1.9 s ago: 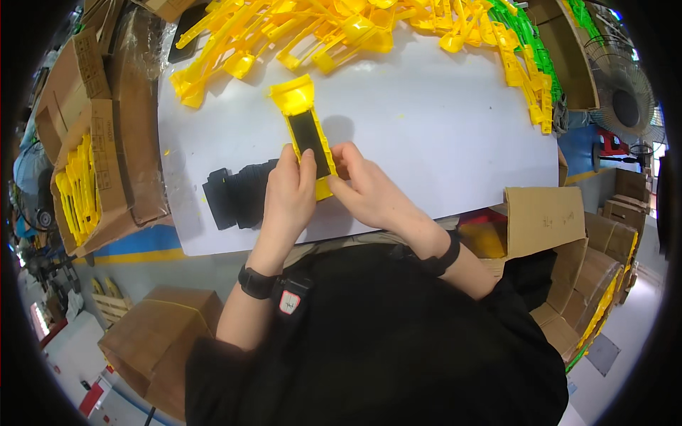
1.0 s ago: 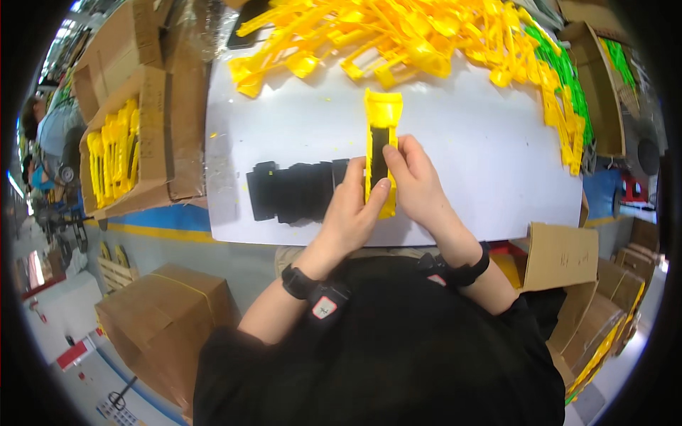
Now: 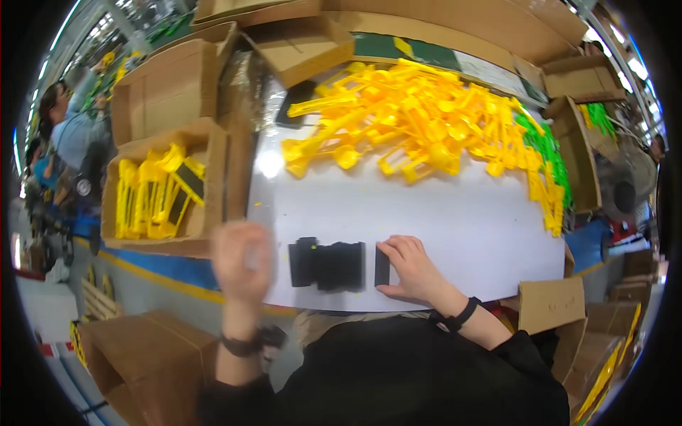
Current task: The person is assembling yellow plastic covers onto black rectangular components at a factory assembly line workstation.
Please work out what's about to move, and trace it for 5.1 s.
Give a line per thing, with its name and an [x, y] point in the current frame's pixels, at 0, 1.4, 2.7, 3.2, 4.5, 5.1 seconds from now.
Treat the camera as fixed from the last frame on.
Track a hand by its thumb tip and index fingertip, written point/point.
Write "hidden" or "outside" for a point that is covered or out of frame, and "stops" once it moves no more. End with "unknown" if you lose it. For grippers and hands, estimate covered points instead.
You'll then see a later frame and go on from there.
black rectangular panel: [383, 265] [395, 254] [424, 245] stops
left hand: [264, 236]/[260, 231] [395, 247]/[390, 237] [424, 232]/[425, 234] [421, 233]/[424, 238] [419, 224]/[425, 228] [422, 223]/[427, 230]
right hand: [385, 285]/[382, 245] [414, 273]/[411, 261] [427, 248]/[422, 236] [428, 243]/[414, 233] [407, 264]/[429, 224] [409, 264]/[432, 224]

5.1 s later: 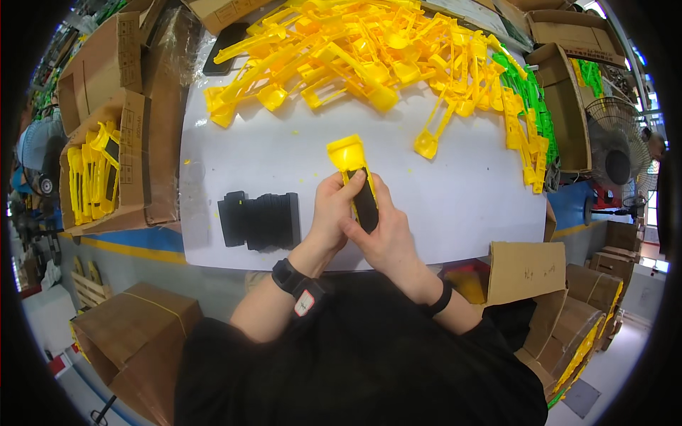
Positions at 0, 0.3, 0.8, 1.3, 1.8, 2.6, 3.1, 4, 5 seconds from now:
yellow plastic housing: [355, 182] [354, 181] [340, 179] [340, 180] [346, 165] [358, 173] [343, 168] [346, 163] [360, 165]
black rectangular panel: [363, 200] [360, 195] [351, 193] [352, 195] [350, 173] [358, 183] [352, 188] [347, 175] [358, 168]
left hand: [360, 169]/[367, 177] [357, 172]/[358, 174] [341, 167]/[356, 180] [342, 168]/[355, 183] [360, 188]/[355, 183] [352, 194]/[350, 178] [342, 160]/[353, 176] [350, 206]/[348, 197] [351, 190]/[347, 180]
right hand: [341, 221]/[371, 171] [358, 207]/[357, 185] [357, 207]/[362, 205] [355, 208]/[363, 208] [356, 203]/[361, 197] [356, 203]/[362, 193] [348, 207]/[356, 193] [362, 208]/[364, 202] [364, 176]/[363, 176]

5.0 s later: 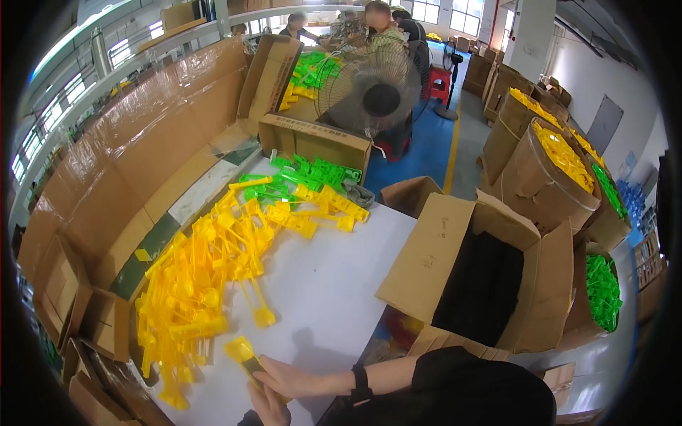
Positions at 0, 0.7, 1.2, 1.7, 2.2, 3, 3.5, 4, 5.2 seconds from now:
yellow plastic housing: [254, 367] [268, 369] [252, 376] [237, 391] [206, 414] [216, 419] [221, 414] stops
black rectangular panel: [255, 370] [270, 372] [255, 379] [240, 393] [209, 416] [219, 421] [224, 417] [228, 420] hidden
left hand: [266, 382]/[263, 377] [278, 383]/[277, 387] [266, 386]/[268, 391] [252, 399]/[251, 403] [216, 417]/[203, 417] [230, 415]/[213, 419] [230, 413]/[230, 412] [245, 415]/[224, 413] [237, 416]/[224, 409]
right hand: [256, 373]/[262, 370] [275, 381]/[276, 373] unknown

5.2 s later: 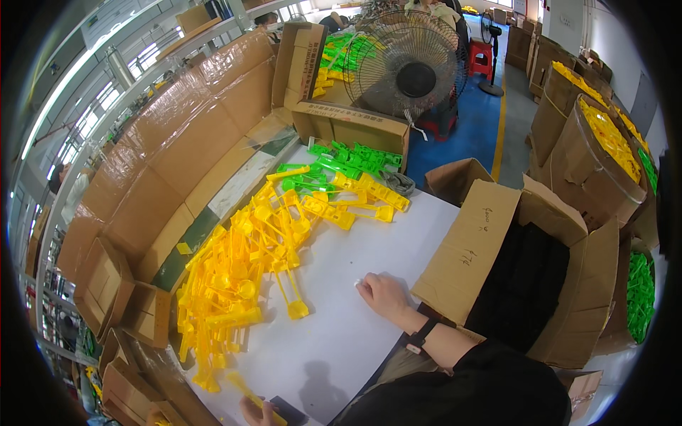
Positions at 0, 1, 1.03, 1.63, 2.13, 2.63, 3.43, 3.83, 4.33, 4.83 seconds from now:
yellow plastic housing: [253, 397] [258, 404] [259, 406] [256, 403] outside hidden hidden hidden hidden hidden
left hand: [263, 401]/[252, 394] [253, 400]/[263, 402] [256, 401]/[261, 401] [263, 402]/[250, 402] outside outside [150, 411]/[146, 412] [150, 409]/[146, 410] stops

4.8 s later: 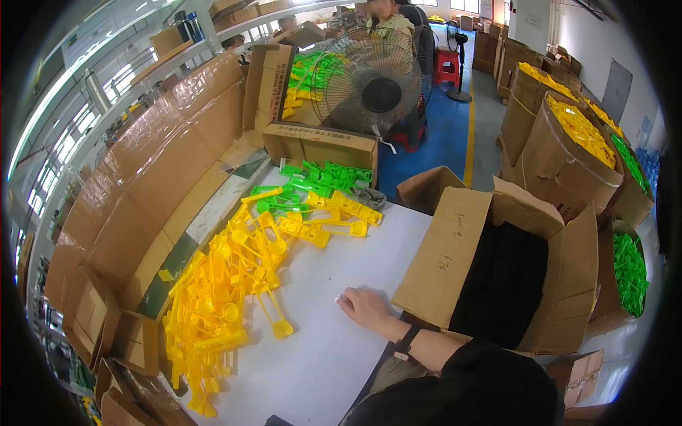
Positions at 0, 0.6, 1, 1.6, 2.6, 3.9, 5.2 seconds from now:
left hand: outside [146, 416]/[140, 416] [143, 402]/[136, 402] [143, 409]/[136, 408] [144, 418]/[136, 417] outside/[139, 425] outside
right hand: [340, 301]/[351, 302] [341, 298]/[350, 299] [335, 299]/[342, 299] [337, 300]/[344, 300] [338, 300]/[346, 300] [340, 300]/[348, 301] [356, 289]/[365, 289]

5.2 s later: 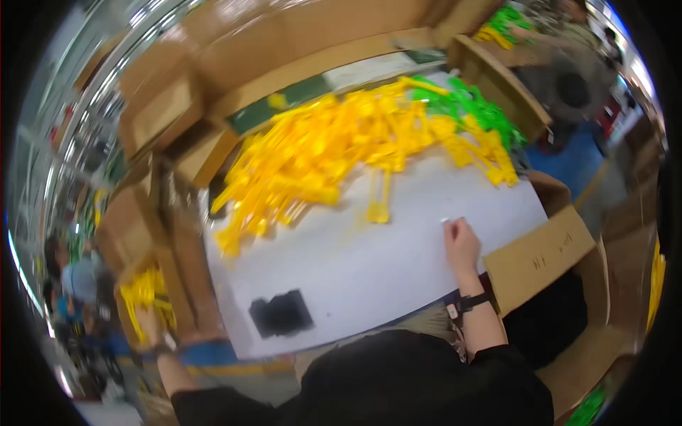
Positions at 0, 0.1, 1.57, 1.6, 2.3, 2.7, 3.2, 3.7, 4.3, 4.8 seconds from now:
left hand: [160, 293]/[154, 290] [160, 296]/[156, 296] [298, 313]/[265, 295] [298, 313]/[265, 295] [302, 314]/[269, 293] [312, 311]/[280, 291] [321, 305]/[291, 289] [329, 300]/[303, 283] [344, 298]/[317, 276] [339, 298]/[312, 276]
right hand: [453, 227]/[458, 232] [452, 224]/[459, 230] [441, 225]/[447, 232] [440, 225]/[447, 232] [441, 225]/[448, 232] [443, 225]/[450, 232] [453, 219]/[459, 225] [455, 210]/[462, 217] stops

